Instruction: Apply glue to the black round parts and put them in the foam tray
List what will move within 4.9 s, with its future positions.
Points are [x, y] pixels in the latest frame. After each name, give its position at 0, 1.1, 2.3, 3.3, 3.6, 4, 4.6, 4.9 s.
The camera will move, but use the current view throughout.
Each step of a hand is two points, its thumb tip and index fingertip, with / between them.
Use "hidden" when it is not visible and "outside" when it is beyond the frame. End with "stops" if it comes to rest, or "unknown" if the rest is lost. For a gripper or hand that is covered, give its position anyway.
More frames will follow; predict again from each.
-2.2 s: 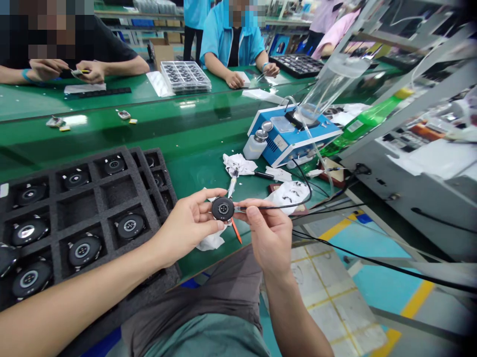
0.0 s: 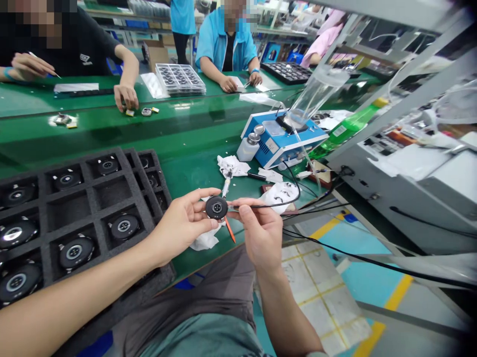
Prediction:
black round watch case: [216, 207] [217, 208] [217, 207] [216, 200] [210, 192] [211, 196] [216, 201] [219, 205]
thin black hose: [288, 202] [288, 204] [294, 200] [251, 211] stops
glue syringe: [227, 184] [227, 184] [227, 184] [227, 184] [227, 184] [226, 186] [295, 165] [288, 183]
left hand: [228, 225]/[223, 193] [227, 226]/[223, 194] [228, 223]/[222, 193] [228, 214]/[216, 187] [224, 208]/[209, 181] [225, 213]/[211, 185] [228, 218]/[218, 190] [231, 221]/[222, 192]
right hand: [243, 206]/[239, 205] [242, 205]/[238, 206] [242, 204]/[237, 204] [263, 233]/[257, 241] [245, 206]/[238, 203] [232, 186]/[223, 188] [334, 148]/[314, 154] [361, 140]/[313, 195]

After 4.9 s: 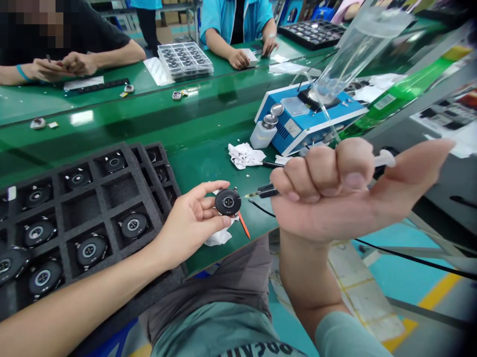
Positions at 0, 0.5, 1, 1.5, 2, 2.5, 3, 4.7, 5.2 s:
black round watch case: [228, 202] [229, 204] [229, 203] [229, 204] [229, 204] [230, 205] [236, 227] [46, 200] [46, 200]
glue syringe: [317, 178] [310, 182] [316, 186] [306, 188] [317, 185] [330, 167] hidden [232, 174] [232, 174]
left hand: [241, 221]/[231, 186] [241, 223]/[233, 187] [242, 226]/[232, 188] [242, 225]/[232, 187] [242, 226]/[232, 189] [242, 228]/[233, 191] [247, 256]/[245, 205] unknown
right hand: [457, 109]/[351, 193] [441, 144]/[336, 196] outside/[344, 201] [425, 151]/[334, 201] [437, 147]/[340, 199] [382, 138]/[339, 174] [231, 170]/[231, 179] [221, 262]/[224, 270] [322, 197]/[315, 192]

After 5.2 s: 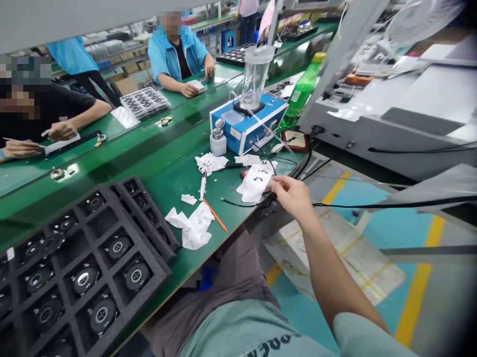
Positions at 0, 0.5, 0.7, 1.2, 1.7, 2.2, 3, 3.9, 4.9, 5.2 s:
black round watch case: hidden [138, 203] [177, 203] [178, 210] [169, 207] [165, 205] [181, 214] [183, 217] [177, 216] [171, 215]
white tissue with black glue streaks: [256, 181] [256, 181] [255, 180] [249, 185] [210, 190] [185, 211] [175, 193] [164, 202] [161, 208] [157, 207]
right hand: [274, 184]/[271, 181] [276, 176]/[274, 176] [272, 180]/[269, 182] [265, 171]/[264, 175] [224, 170]/[223, 173] [198, 188]/[193, 195] [193, 195]/[200, 211] [188, 206]/[190, 212] [185, 206]/[190, 215] [182, 202]/[187, 214]

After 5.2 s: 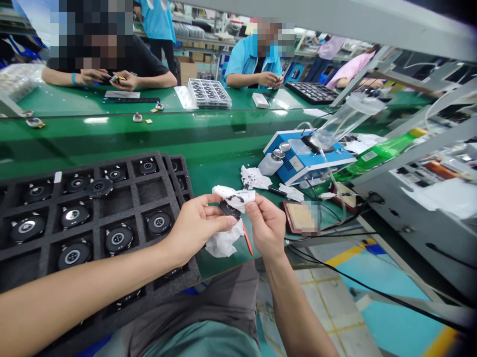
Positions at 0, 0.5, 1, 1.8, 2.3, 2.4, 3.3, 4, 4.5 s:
white tissue with black glue streaks: [235, 196] [231, 196] [224, 199] [252, 194] [241, 197] [239, 199] [257, 196] [346, 181] [293, 209]
right hand: [249, 202]/[244, 215] [246, 205]/[238, 211] [242, 206]/[235, 216] [269, 195]/[263, 202] [257, 200]/[251, 211] [256, 200]/[251, 214] [271, 190]/[264, 192] [363, 173]/[361, 170] [291, 216]/[289, 212]

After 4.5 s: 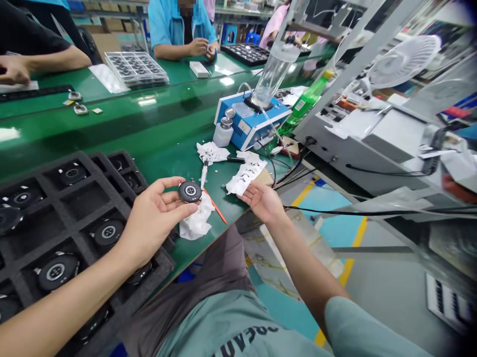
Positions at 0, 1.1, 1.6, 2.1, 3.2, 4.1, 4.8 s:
black round watch case: [190, 191] [166, 178] [173, 186] [180, 191] [185, 200] [182, 204] [187, 213]
small white wipe: hidden [183, 187] [226, 119] [192, 182] [182, 189] [182, 194] [182, 209]
left hand: [205, 206]/[186, 183] [182, 189]/[158, 172] [188, 197]/[169, 178] [191, 207]/[176, 183] [194, 213]/[185, 190] [192, 217]/[187, 193] [196, 224]/[195, 199]
right hand: [249, 183]/[246, 180] [182, 187]/[186, 189] [228, 121]/[228, 121] [198, 177]/[199, 178] [184, 186]/[183, 192] [185, 192]/[183, 198] [186, 199]/[186, 204]

